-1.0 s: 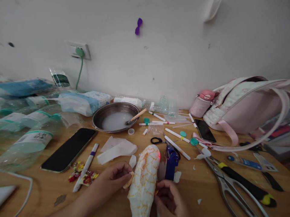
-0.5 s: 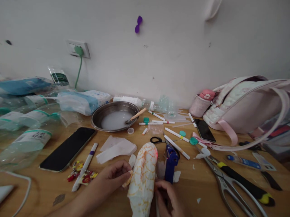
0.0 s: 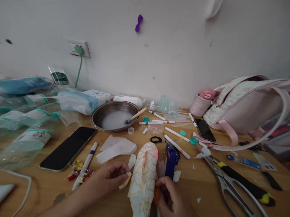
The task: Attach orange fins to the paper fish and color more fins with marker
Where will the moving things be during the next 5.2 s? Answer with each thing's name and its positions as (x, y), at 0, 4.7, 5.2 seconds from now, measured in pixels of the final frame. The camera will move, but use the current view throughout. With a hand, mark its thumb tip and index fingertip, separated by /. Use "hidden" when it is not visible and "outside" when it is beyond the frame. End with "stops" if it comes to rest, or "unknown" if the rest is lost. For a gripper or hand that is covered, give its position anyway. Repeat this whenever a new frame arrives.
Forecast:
pale orange patterned paper fin: (126, 181) (124, 193) (126, 191)
left hand: (134, 176)/(128, 177) (130, 192)/(123, 191) (128, 192)/(121, 185)

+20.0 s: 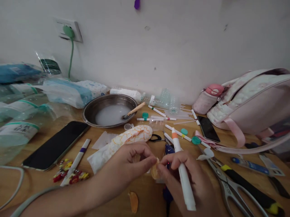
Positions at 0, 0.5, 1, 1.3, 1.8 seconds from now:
pale orange patterned paper fin: (155, 171) (154, 172) (156, 177) (157, 181) (154, 173)
left hand: (157, 157)/(150, 170) (156, 159)/(146, 173) (157, 162)/(147, 177) (158, 166)/(153, 176) (156, 162)/(150, 175)
right hand: (163, 166)/(173, 173) (166, 166)/(175, 173) (164, 169)/(174, 176) (163, 172)/(175, 171) (162, 176)/(167, 175)

